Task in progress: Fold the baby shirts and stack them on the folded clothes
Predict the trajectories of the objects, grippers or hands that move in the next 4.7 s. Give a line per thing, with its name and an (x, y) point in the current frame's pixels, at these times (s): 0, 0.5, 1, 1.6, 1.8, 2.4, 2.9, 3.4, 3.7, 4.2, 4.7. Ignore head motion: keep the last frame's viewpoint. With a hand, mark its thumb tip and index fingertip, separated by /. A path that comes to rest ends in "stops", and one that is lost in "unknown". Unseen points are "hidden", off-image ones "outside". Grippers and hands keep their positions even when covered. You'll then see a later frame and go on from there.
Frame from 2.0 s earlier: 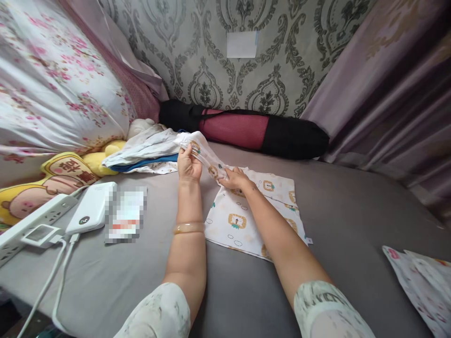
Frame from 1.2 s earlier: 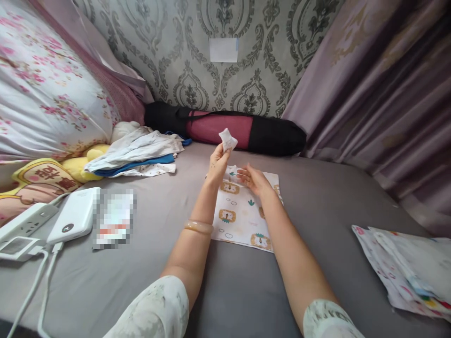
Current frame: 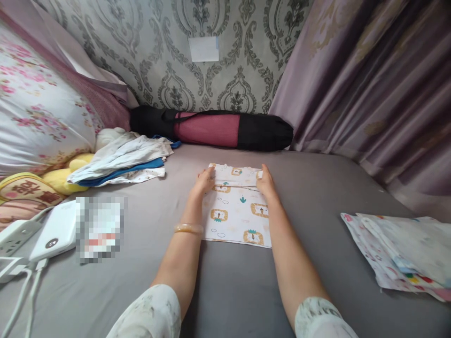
left hand: (213, 178)/(215, 169) (230, 176)/(230, 169) (226, 175)/(226, 167) (225, 174)/(224, 167) (224, 174)/(221, 167) (218, 172)/(214, 166) (225, 172)/(221, 166) (228, 171)/(225, 164) (231, 178)/(229, 172) (213, 164)/(217, 157) (201, 162)/(205, 157)
right hand: (261, 179)/(263, 165) (233, 180)/(231, 171) (237, 179)/(236, 169) (241, 178)/(242, 169) (249, 176)/(254, 169) (259, 176)/(266, 171) (253, 174)/(259, 168) (249, 173)/(253, 166) unknown

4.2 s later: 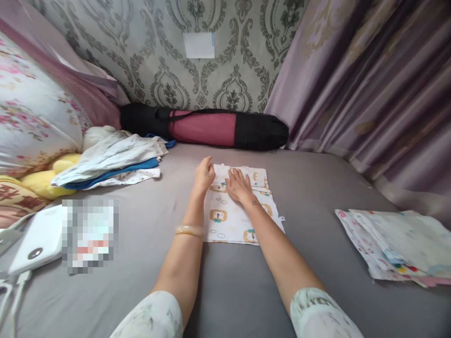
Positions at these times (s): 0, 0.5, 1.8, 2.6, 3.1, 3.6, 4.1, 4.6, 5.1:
white lion-print baby shirt: (235, 207) (232, 206) (235, 207) (236, 203) (236, 210) (237, 207) (236, 208) (237, 208) (238, 231)
left hand: (211, 164)/(214, 157) (198, 162)/(202, 156) (219, 172)/(220, 167) (224, 188)/(220, 176) (210, 237)/(213, 228) (197, 235)/(202, 232) (188, 232)/(202, 229) (187, 232)/(200, 224) (180, 261)/(196, 257)
right hand: (227, 179)/(229, 170) (217, 171)/(220, 164) (235, 173)/(239, 166) (258, 209)/(256, 195) (278, 250)/(269, 241) (286, 245)/(271, 241) (285, 240)/(268, 235) (298, 242)/(274, 232) (308, 272)/(284, 268)

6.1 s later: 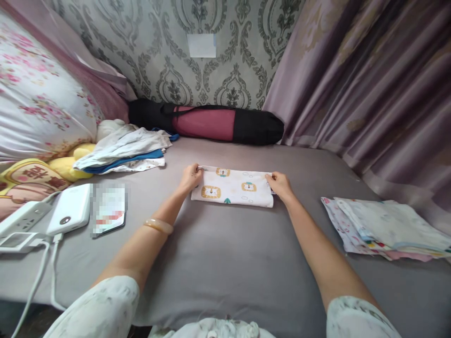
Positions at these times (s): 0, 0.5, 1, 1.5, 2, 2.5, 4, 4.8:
left hand: (201, 170)/(201, 174) (205, 170)/(205, 170) (209, 172)/(205, 168) (230, 182)/(229, 174) (226, 181)/(221, 171) (219, 181)/(213, 172) (220, 182)/(216, 172) (229, 185)/(227, 175)
right hand: (267, 176)/(265, 178) (266, 176)/(267, 177) (265, 174)/(267, 174) (232, 184)/(229, 173) (234, 183)/(237, 173) (249, 185)/(255, 176) (245, 183)/(250, 175) (238, 183)/(242, 174)

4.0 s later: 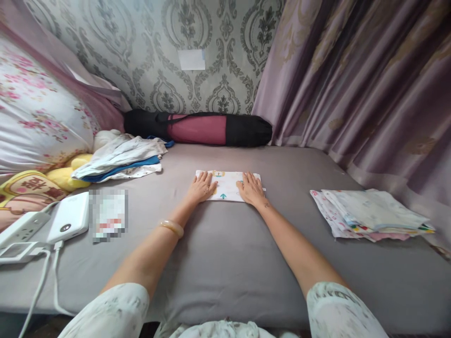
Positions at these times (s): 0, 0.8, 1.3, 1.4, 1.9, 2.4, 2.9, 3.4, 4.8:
left hand: (216, 183)/(211, 174) (224, 184)/(222, 176) (222, 179)/(222, 172) (219, 179)/(220, 170) (219, 181)/(217, 173) (200, 182)/(199, 174) (187, 181)/(188, 176) (186, 182)/(190, 177) (191, 180)/(194, 175)
right hand: (239, 182)/(244, 174) (233, 182)/(236, 174) (230, 180)/(231, 173) (225, 180)/(226, 172) (221, 182)/(223, 174) (211, 179)/(215, 170) (211, 181)/(214, 173) (200, 180)/(205, 172) (200, 181)/(202, 172)

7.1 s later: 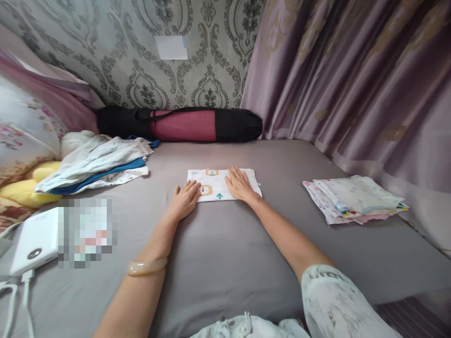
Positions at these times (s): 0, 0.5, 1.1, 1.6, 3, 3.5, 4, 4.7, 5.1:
white lion-print baby shirt: (221, 185) (221, 185) (223, 185) (224, 185) (225, 175) (223, 184) stops
left hand: (199, 192)/(202, 184) (204, 185)/(203, 181) (203, 174)/(201, 175) (204, 174)/(202, 173) (196, 176)/(201, 178) (194, 200)/(204, 197) (182, 202)/(199, 197) (221, 181)/(222, 174) (221, 181)/(221, 174)
right hand: (227, 178)/(229, 170) (238, 180)/(241, 172) (242, 172)/(240, 172) (241, 173)/(240, 171) (255, 175)/(248, 176) (255, 197)/(245, 194) (262, 199)/(247, 193) (224, 182)/(222, 173) (224, 182)/(222, 173)

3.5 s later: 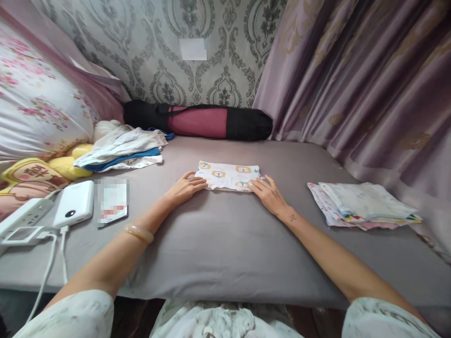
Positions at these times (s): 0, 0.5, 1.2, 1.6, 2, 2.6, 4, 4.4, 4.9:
left hand: (200, 188)/(210, 187) (189, 189)/(205, 187) (226, 174)/(228, 169) (227, 175)/(228, 169) (228, 174)/(225, 168) (223, 173)/(220, 168) (211, 169)/(208, 163) (217, 172)/(215, 167) (227, 175)/(223, 169)
right hand: (257, 192)/(248, 188) (264, 195)/(250, 188) (229, 175)/(228, 167) (229, 176)/(229, 168) (232, 175)/(233, 168) (236, 173)/(237, 168) (248, 171)/(252, 166) (244, 173)/(246, 168) (238, 173)/(237, 168)

